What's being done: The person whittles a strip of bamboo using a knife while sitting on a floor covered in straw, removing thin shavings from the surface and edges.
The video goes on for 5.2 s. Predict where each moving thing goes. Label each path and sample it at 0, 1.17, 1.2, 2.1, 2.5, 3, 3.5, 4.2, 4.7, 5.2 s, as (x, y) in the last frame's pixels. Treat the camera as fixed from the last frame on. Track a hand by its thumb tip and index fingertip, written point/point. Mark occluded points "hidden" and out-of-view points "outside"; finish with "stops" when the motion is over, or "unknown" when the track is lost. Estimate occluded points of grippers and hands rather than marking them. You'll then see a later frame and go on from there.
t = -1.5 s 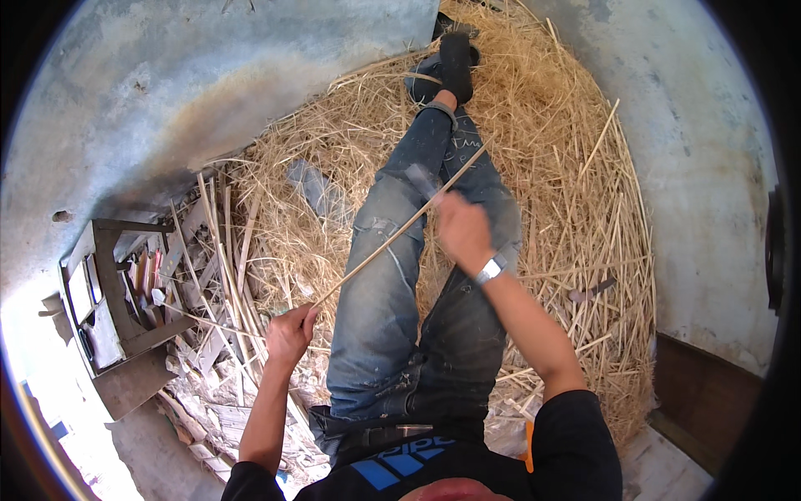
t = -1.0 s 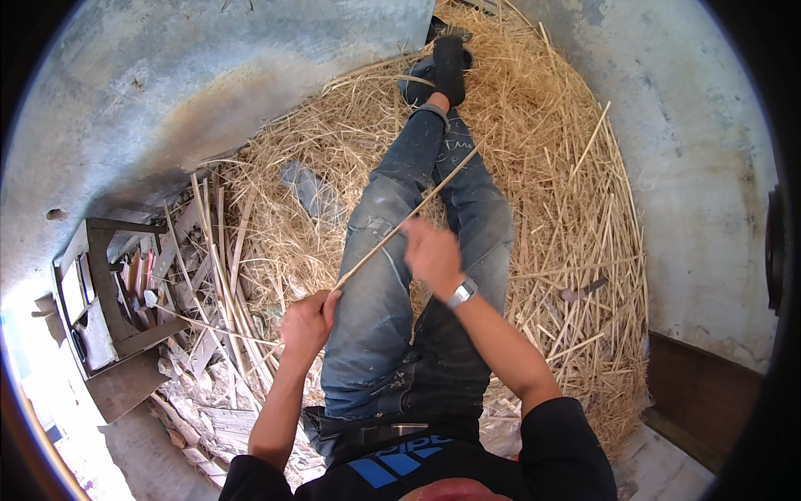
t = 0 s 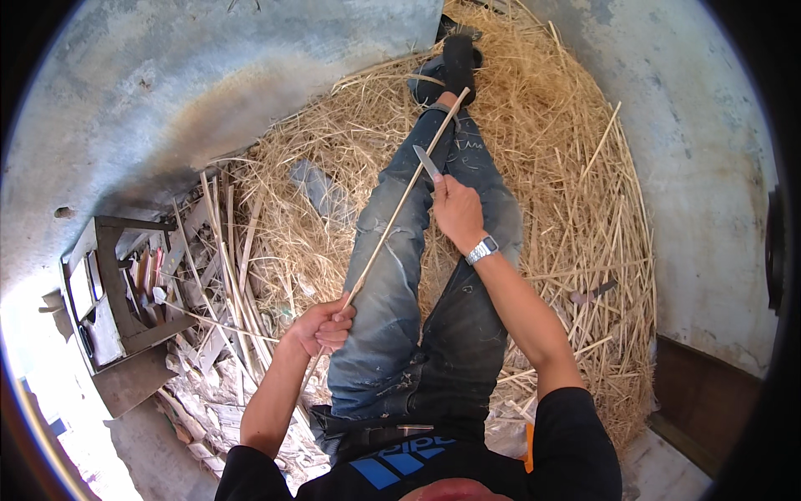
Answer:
long thin bamboo strip: (379, 244) (382, 235) (382, 235) (393, 213) (395, 212) (415, 225) (397, 211) (397, 210) (326, 225) (315, 246)
knife with pink handle: (436, 174) (447, 159) (442, 163) (414, 230) (425, 223) (426, 197) (397, 233) (398, 225) (382, 279) (377, 255)
left hand: (345, 294)/(334, 318) (342, 308)/(344, 308) (344, 307)/(346, 308) (365, 277)/(368, 291) (367, 277)/(372, 289) (384, 272)/(393, 285) (378, 253)/(381, 265) (378, 250)/(380, 261) (325, 265)/(338, 268) (315, 279)/(330, 281)
right hand: (437, 175)/(445, 192) (448, 161)/(453, 177) (446, 163)/(450, 179) (410, 245)/(414, 259) (416, 226)/(422, 241) (429, 209)/(433, 218) (397, 238)/(417, 250) (398, 231)/(412, 244) (373, 270)/(395, 275) (366, 244)/(368, 263)

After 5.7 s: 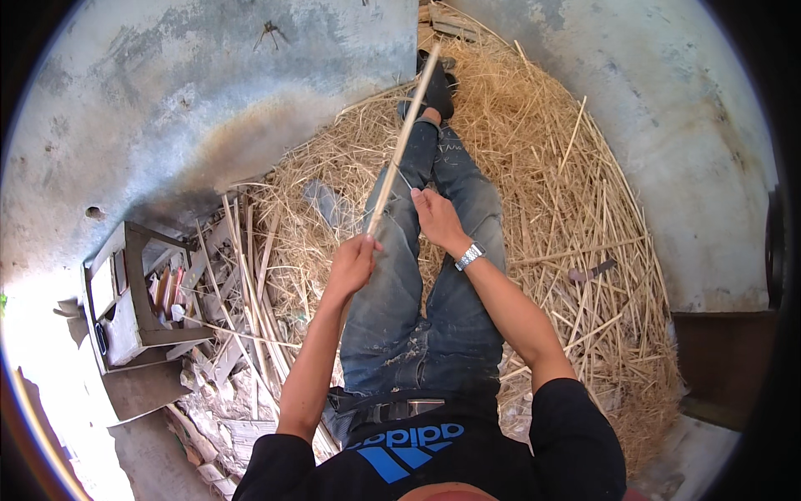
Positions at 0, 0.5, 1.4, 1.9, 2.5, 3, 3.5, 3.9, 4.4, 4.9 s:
long thin bamboo strip: (380, 207) (393, 201) (351, 276) (375, 248) (393, 209) (391, 212) (376, 233) (346, 277) (299, 353) (400, 286)
knife with pink handle: (414, 192) (397, 213) (426, 179) (423, 188) (389, 228) (387, 226) (385, 233) (390, 224) (398, 209) (481, 142)
left hand: (369, 237)/(378, 250) (383, 228)/(378, 240) (302, 349)/(293, 357) (347, 303)/(340, 314) (379, 238)/(370, 249) (375, 243)/(364, 257) (352, 282)/(342, 295) (308, 351)/(296, 362) (253, 434)/(250, 444) (342, 384)/(345, 393)
right hand: (416, 190)/(420, 207) (393, 211)/(413, 227) (421, 185)/(436, 203) (424, 190)/(435, 212) (385, 228)/(407, 241) (384, 228)/(405, 244) (379, 233)/(403, 242) (384, 225)/(408, 238) (396, 212)/(417, 224) (460, 152)/(451, 157)

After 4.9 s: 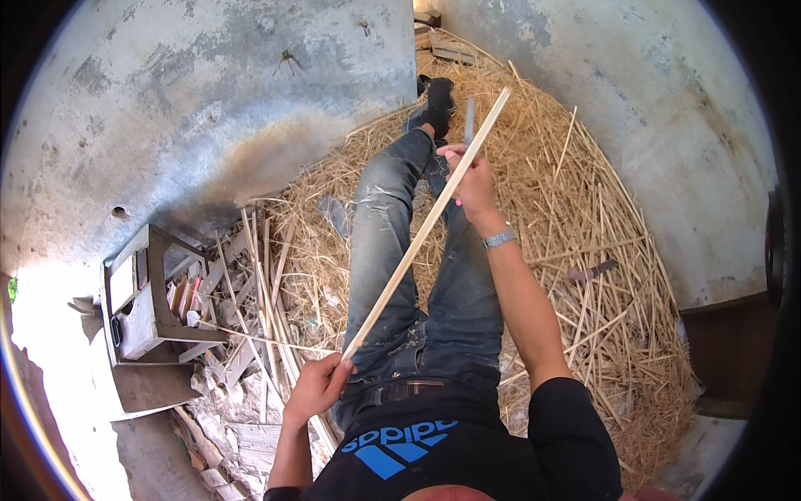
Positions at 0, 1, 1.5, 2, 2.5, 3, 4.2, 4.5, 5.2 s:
long thin bamboo strip: (400, 272) (389, 235) (342, 186) (408, 124) (409, 123) (409, 139) (432, 161) (437, 154) (412, 150)
knife with pink handle: (467, 145) (413, 203) (437, 106) (414, 131) (414, 130) (428, 127) (577, 66) (525, 68) (420, 131)
left hand: (346, 361)/(349, 373) (379, 296)/(383, 269) (327, 222)/(350, 196) (402, 137)/(413, 122) (403, 136)/(412, 121) (403, 154)/(414, 140) (392, 205)/(408, 184) (399, 198)/(415, 179) (412, 155)/(418, 142)
right hand: (450, 154)/(443, 160) (384, 217)/(385, 194) (435, 105)/(472, 147) (411, 133)/(443, 148) (410, 132)/(436, 139) (428, 127)/(453, 137) (566, 57)/(575, 79) (523, 73)/(520, 96) (414, 133)/(433, 138)

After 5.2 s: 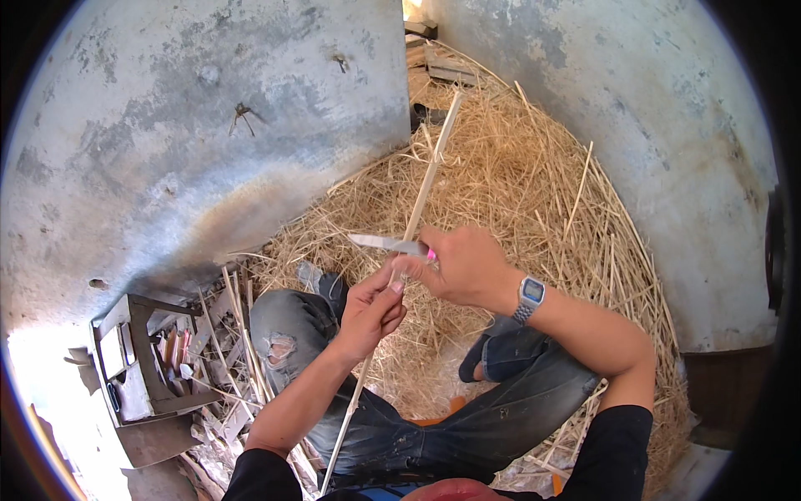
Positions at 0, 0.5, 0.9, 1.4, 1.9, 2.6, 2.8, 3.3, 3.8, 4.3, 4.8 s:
long thin bamboo strip: (399, 271) (390, 287) (378, 283) (401, 290) (408, 298) (402, 309) (394, 294) (411, 290) (459, 277) (433, 255) (409, 257)
knife with pink handle: (409, 248) (420, 231) (569, 138) (507, 125) (475, 175) (472, 172) (401, 258) (454, 193) (573, 126) (468, 179) (397, 268)
left hand: (398, 284)/(408, 254) (395, 303)/(401, 267) (378, 305)/(386, 270) (396, 307)/(409, 270) (410, 311)/(423, 272) (411, 314)/(425, 276) (400, 298)/(409, 265) (408, 298)/(425, 267) (406, 343)/(426, 312) (396, 326)/(410, 295) (392, 302)/(403, 274)
right hand: (402, 260)/(428, 251) (433, 209)/(460, 217) (560, 137)/(565, 164) (510, 137)/(504, 115) (479, 188)/(463, 161) (475, 186)/(463, 162) (418, 264)/(393, 236) (445, 209)/(444, 161) (558, 131)/(571, 105) (475, 191)/(466, 166) (410, 278)/(395, 255)

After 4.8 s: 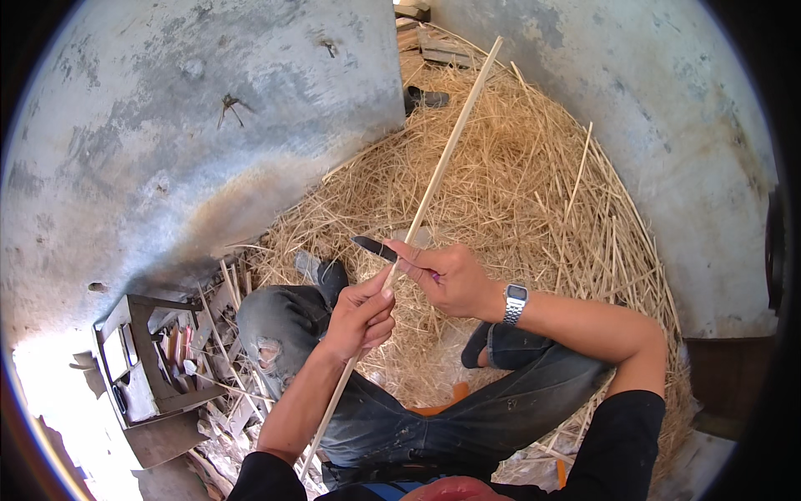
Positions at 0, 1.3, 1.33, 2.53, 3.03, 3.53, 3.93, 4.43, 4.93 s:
knife with pink handle: (393, 257) (457, 156) (454, 160) (384, 254) (429, 170) (406, 221) (391, 251) (384, 259) (444, 157)
left hand: (389, 292)/(400, 263) (389, 289)/(408, 262) (390, 290)/(410, 263) (388, 296)/(404, 255) (383, 280)/(402, 246) (393, 281)/(405, 253) (384, 281)/(395, 251) (388, 283)/(397, 247) (395, 284)/(404, 251)
right hand: (406, 266)/(390, 243) (475, 176)/(453, 139) (472, 179)/(450, 141) (397, 257)/(379, 237) (452, 197)/(430, 156) (426, 233)/(399, 210) (405, 262)/(384, 241) (393, 261)/(375, 246) (458, 176)/(439, 139)

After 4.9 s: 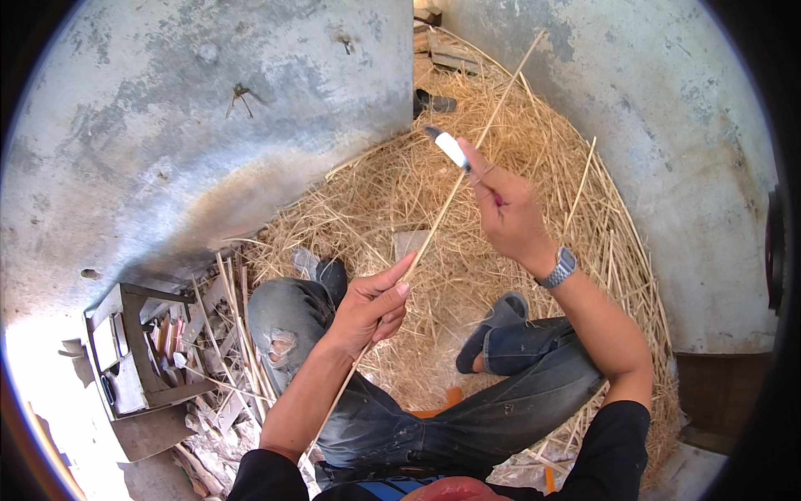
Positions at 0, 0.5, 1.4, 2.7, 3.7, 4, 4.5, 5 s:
long thin bamboo strip: (425, 244) (411, 251) (428, 250) (396, 230) (406, 250) (407, 259) (411, 244) (413, 240)
knife with pink handle: (463, 163) (422, 208) (461, 180) (423, 211) (400, 253) (402, 253) (465, 163) (397, 256)
left hand: (405, 286)/(415, 254) (413, 304)/(436, 300) (408, 289)/(422, 259) (375, 263)/(395, 237) (394, 271)/(407, 274) (384, 263)/(413, 259) (388, 278)/(408, 246) (392, 281)/(410, 246)
right hand: (475, 183)/(460, 145) (433, 222)/(419, 187) (472, 195)/(458, 162) (431, 236)/(415, 203) (410, 267)/(394, 239) (406, 262)/(394, 243) (471, 183)/(463, 148) (416, 262)/(394, 234)

